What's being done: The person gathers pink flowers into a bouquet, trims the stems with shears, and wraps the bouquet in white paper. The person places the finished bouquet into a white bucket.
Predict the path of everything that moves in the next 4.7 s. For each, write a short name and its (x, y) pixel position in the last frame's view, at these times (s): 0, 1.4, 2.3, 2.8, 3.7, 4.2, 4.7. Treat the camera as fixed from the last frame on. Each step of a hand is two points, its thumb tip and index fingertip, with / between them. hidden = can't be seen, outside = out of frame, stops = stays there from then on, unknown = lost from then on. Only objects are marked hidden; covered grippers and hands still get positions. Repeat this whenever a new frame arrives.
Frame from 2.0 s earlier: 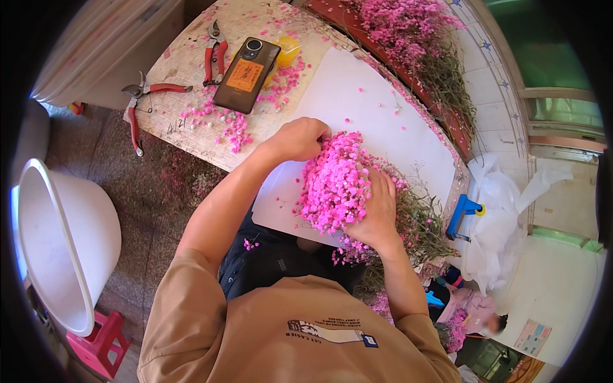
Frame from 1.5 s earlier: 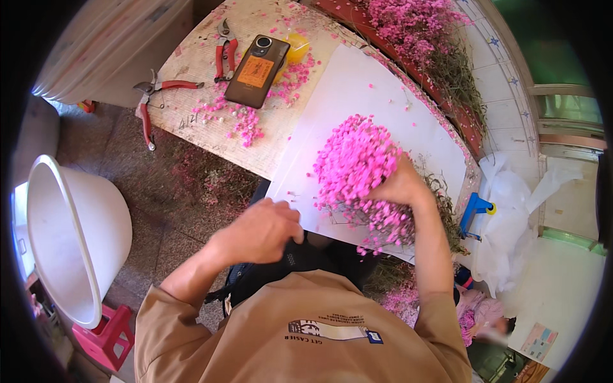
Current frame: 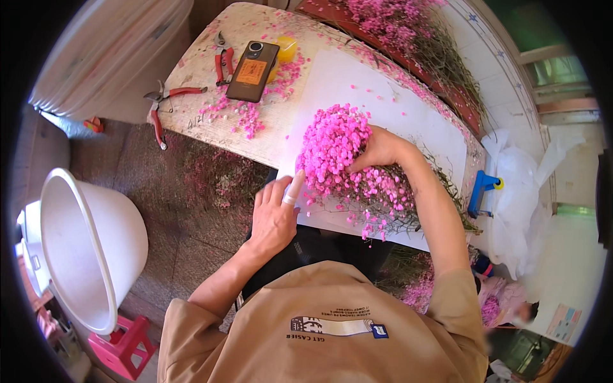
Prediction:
bunch of pink flowers: (352, 165) (384, 186) (413, 171) (397, 171) (402, 156) (390, 176) (394, 182)
white wrapping paper sheet: (375, 158) (411, 200) (435, 170) (435, 176) (423, 152) (409, 179) (409, 189)
left hand: (290, 210)/(302, 174) (322, 179)/(323, 170) (332, 158)/(384, 127) (321, 167)/(369, 139) (344, 141)/(374, 117) (336, 158)/(350, 142) (333, 168)/(355, 141)
right hand: (349, 173)/(340, 137) (391, 214)/(423, 150) (385, 167)/(410, 118) (380, 207)/(391, 170) (390, 186)/(403, 141) (385, 197)/(381, 154) (380, 201)/(387, 153)

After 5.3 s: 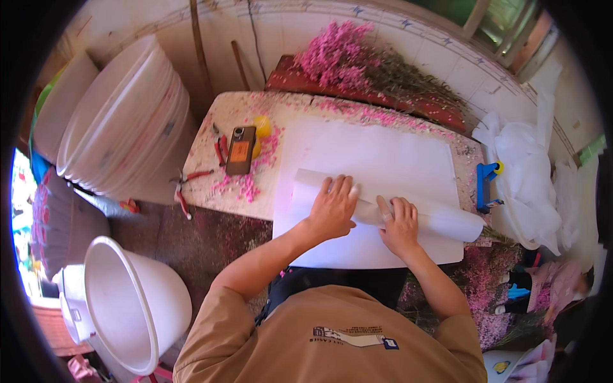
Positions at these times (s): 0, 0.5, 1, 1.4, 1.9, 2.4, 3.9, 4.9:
bunch of pink flowers: (374, 207) (358, 216) (347, 219) (342, 216) (334, 213) (336, 211) (400, 216) (406, 217)
white wrapping paper sheet: (378, 207) (365, 217) (359, 220) (357, 217) (351, 214) (353, 213) (395, 218) (400, 218)
left hand: (348, 219)/(358, 183) (343, 225)/(364, 200) (348, 248)/(357, 213) (358, 241)/(363, 209) (362, 236)/(364, 204) (365, 239)/(370, 204) (342, 242)/(362, 199) (339, 239)/(362, 198)
right hand: (383, 226)/(380, 199) (380, 241)/(374, 189) (379, 242)/(371, 195) (382, 243)/(373, 194) (383, 243)/(375, 191) (380, 239)/(373, 188) (467, 176)/(466, 176) (492, 216)/(491, 221)

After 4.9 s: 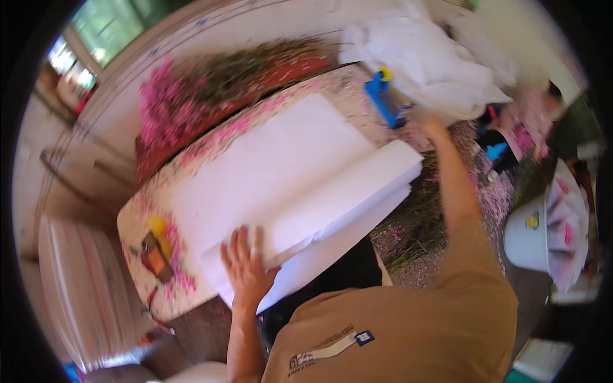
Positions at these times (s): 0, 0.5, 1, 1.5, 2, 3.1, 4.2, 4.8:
bunch of pink flowers: (311, 213) (293, 231) (306, 222) (318, 212) (293, 226) (285, 232) (260, 210) (286, 217)
white wrapping paper sheet: (311, 213) (295, 229) (306, 222) (318, 212) (295, 225) (289, 230) (260, 210) (280, 220)
left hand: (275, 270)/(258, 230) (282, 266)/(256, 228) (259, 243)/(248, 237) (256, 244)/(242, 228) (223, 266)/(201, 257) (215, 274)/(213, 273) (234, 229)/(232, 195) (310, 220)/(303, 190)
right hand: (413, 121)/(417, 126) (285, 244)/(301, 247) (364, 144)/(370, 149) (408, 95)/(411, 100) (417, 127)/(419, 132) (236, 267)/(218, 231) (324, 192)/(306, 173) (351, 188)/(348, 179)

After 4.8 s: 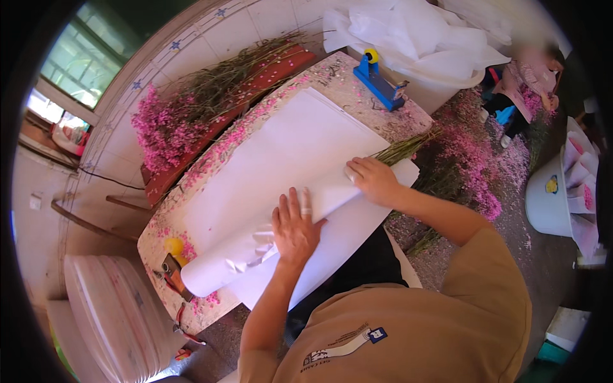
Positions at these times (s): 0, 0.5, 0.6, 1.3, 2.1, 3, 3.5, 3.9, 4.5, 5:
bunch of pink flowers: (292, 220) (293, 210) (293, 206) (273, 225) (322, 180) (349, 153) (335, 171) (325, 184) (292, 197) (284, 192)
white wrapping paper sheet: (287, 224) (284, 215) (282, 212) (268, 229) (318, 181) (345, 155) (331, 174) (321, 186) (291, 199) (284, 193)
left hand: (317, 219)/(304, 191) (333, 200)/(328, 171) (328, 196)/(324, 168) (337, 198)/(331, 168) (383, 167)/(377, 153) (395, 154)/(396, 147) (391, 157)/(394, 145) (393, 158)/(392, 145) (348, 203)/(341, 173) (210, 332)/(200, 328)
right hand: (354, 180)/(350, 171) (352, 191)/(340, 165) (349, 181)/(337, 163) (358, 184)/(342, 163) (385, 91)/(389, 85) (410, 141)/(407, 139) (416, 121)/(414, 123) (403, 136)/(408, 124) (394, 186)/(376, 147) (314, 199)/(287, 171)

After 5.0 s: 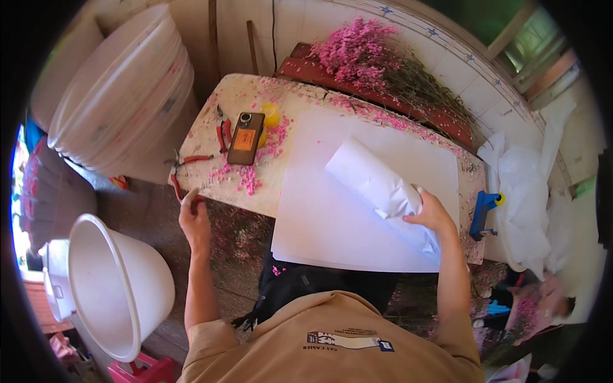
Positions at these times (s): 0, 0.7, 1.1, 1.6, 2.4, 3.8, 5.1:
bunch of pink flowers: (391, 193) (399, 280) (398, 263) (353, 175) (403, 212) (399, 210) (385, 199)
white wrapping paper sheet: (391, 193) (397, 285) (399, 270) (352, 175) (400, 210) (390, 200) (377, 192)
red-handled pruning shears: (181, 169) (181, 169) (181, 169) (181, 169) (200, 143) (451, 304) (458, 302)
left hand: (207, 202)/(203, 189) (387, 319)/(401, 281) (387, 308)/(399, 281) (342, 218)/(340, 200) (191, 179)/(189, 167) (409, 223)/(425, 226) (407, 221)/(421, 225)
right hand: (407, 220)/(411, 186) (386, 319)/(424, 274) (392, 301)/(418, 263) (366, 198)/(387, 149) (370, 242)/(388, 216) (444, 309)/(448, 296) (452, 301)/(456, 298)

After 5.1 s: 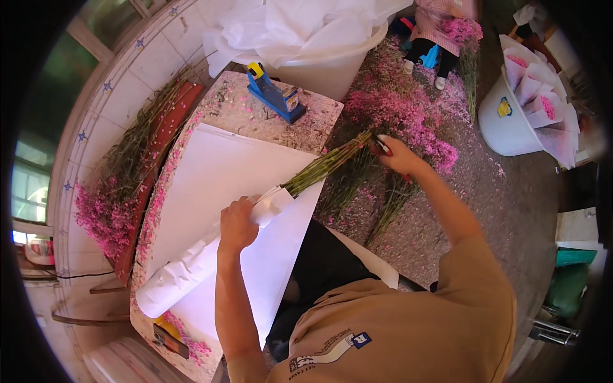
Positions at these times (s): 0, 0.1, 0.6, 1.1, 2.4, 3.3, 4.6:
bunch of pink flowers: (220, 244) (221, 243) (201, 277) (203, 300) (208, 266) (212, 281) hidden
white wrapping paper sheet: (211, 254) (212, 253) (199, 280) (203, 301) (208, 267) (212, 282) hidden
red-handled pruning shears: (384, 149) (388, 146) (307, 208) (199, 367) stops
left hand: (247, 222)/(258, 200) (248, 221)/(259, 199) (290, 248)/(277, 230) (212, 380)/(209, 377) outside (232, 354)/(220, 347) unknown
right hand: (379, 157)/(378, 150) (383, 154)/(389, 149) (302, 226)/(281, 213) (246, 277)/(233, 267) (247, 257)/(212, 238) (242, 277)/(228, 262) (226, 250)/(211, 242)

